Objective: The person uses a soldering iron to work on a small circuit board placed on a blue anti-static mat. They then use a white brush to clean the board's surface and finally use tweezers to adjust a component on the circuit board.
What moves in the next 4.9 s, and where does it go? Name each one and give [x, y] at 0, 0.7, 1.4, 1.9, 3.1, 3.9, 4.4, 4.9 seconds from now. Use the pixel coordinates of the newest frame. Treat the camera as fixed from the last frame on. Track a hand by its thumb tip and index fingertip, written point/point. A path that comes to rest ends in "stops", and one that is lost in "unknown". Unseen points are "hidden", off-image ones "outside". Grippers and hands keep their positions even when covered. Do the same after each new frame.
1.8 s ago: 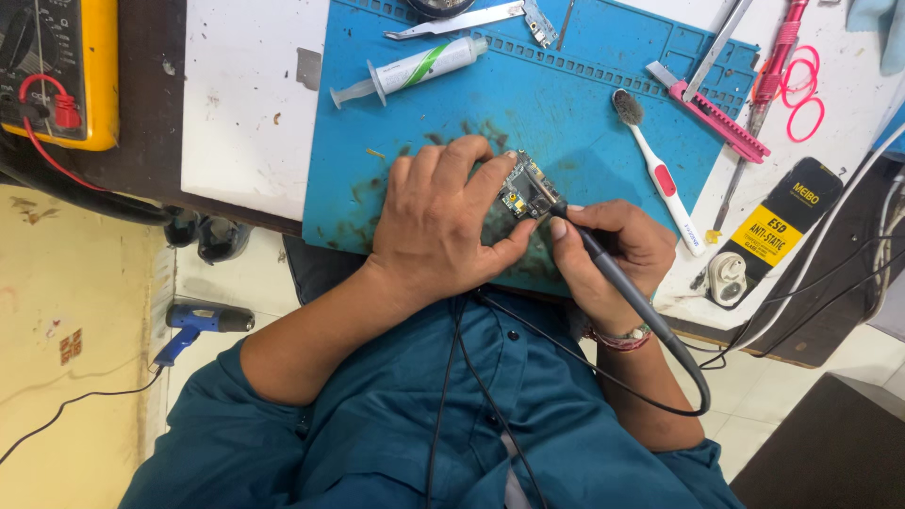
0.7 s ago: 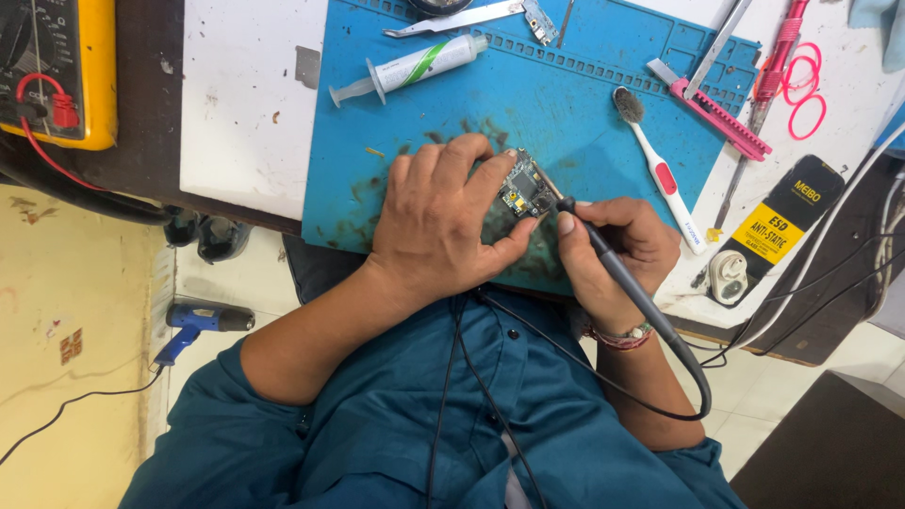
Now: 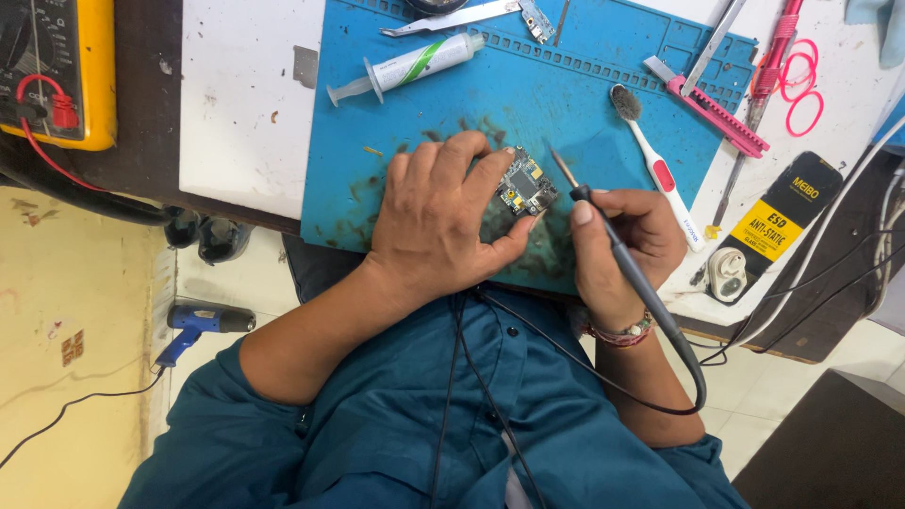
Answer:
black soldering iron: [618, 250] [633, 252] [605, 272] [595, 268] stops
small circuit board: [523, 185] [526, 172] [527, 168] [510, 155] stops
left hand: [527, 226]/[504, 152] [539, 228]/[517, 136] [505, 203]/[541, 140] [506, 201]/[507, 169] stops
right hand: [586, 203]/[599, 203] [605, 205]/[624, 199] [569, 229]/[588, 224] [556, 225]/[570, 224] stops

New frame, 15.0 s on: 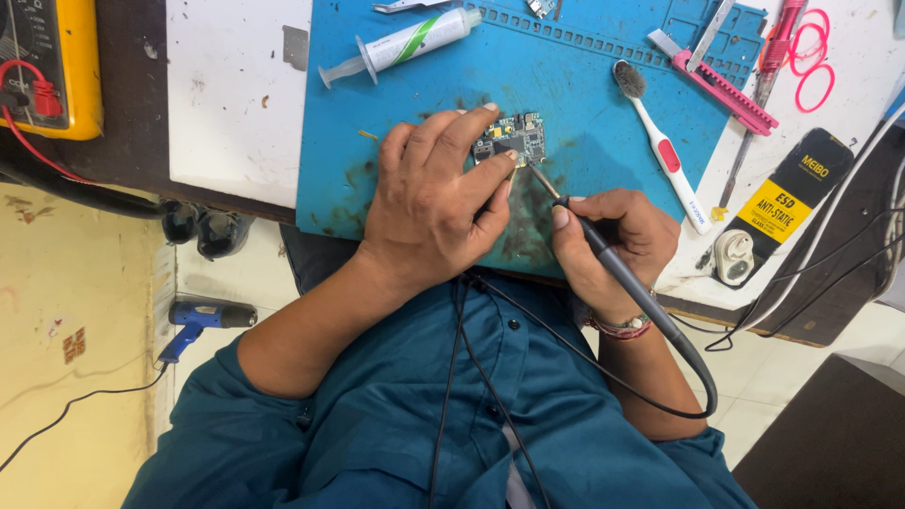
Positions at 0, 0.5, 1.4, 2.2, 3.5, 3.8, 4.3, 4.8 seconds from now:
black soldering iron: [605, 254] [604, 253] [602, 252] [601, 250] [631, 245] [606, 250] stops
small circuit board: [509, 140] [509, 140] [510, 141] [510, 141] [537, 134] [524, 133] stops
left hand: [505, 189]/[507, 156] [505, 189]/[507, 156] [505, 189]/[506, 156] [506, 189]/[507, 156] [489, 169]/[529, 129] [498, 208]/[501, 174] [502, 204]/[504, 159] [502, 203]/[506, 159]
right hand: [563, 206]/[581, 209] [561, 206]/[578, 208] [561, 205]/[576, 206] [561, 204]/[577, 206] [589, 197]/[609, 193] [562, 207]/[584, 206] stops

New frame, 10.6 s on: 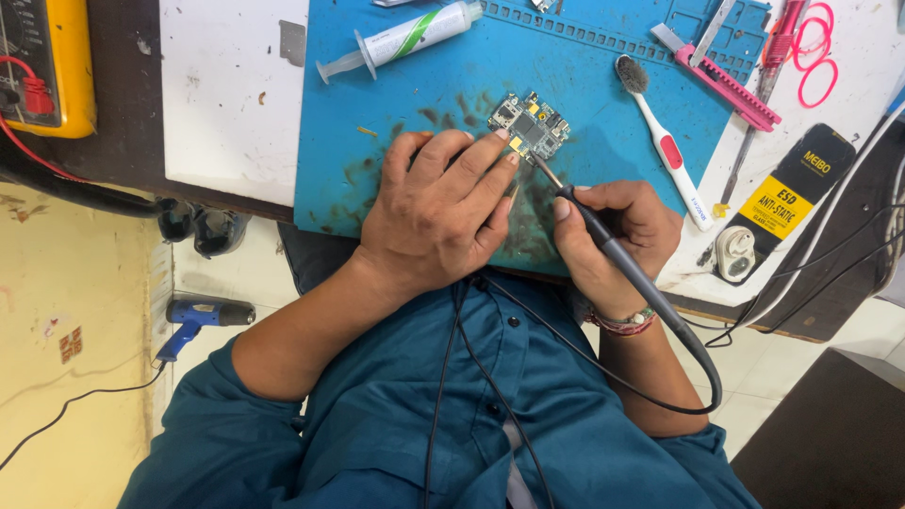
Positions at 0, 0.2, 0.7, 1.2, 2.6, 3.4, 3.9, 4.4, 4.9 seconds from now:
black soldering iron: [608, 245] [608, 244] [605, 246] [604, 247] [645, 244] [637, 240] [610, 241] [595, 240] [594, 241]
small circuit board: [529, 127] [528, 127] [529, 128] [528, 128] [544, 137] [520, 161] [510, 171] stops
left hand: [505, 198]/[508, 156] [506, 199]/[507, 155] [506, 198]/[507, 155] [506, 198]/[507, 155] [510, 167]/[542, 95] [526, 198]/[520, 110] [516, 213]/[495, 166] stops
right hand: [563, 199]/[585, 198] [565, 199]/[586, 198] [562, 202]/[583, 201] [560, 203]/[582, 202] [612, 191]/[634, 186] [600, 189]/[618, 186] [564, 193]/[579, 194] [548, 195]/[567, 193] [547, 196]/[567, 194]

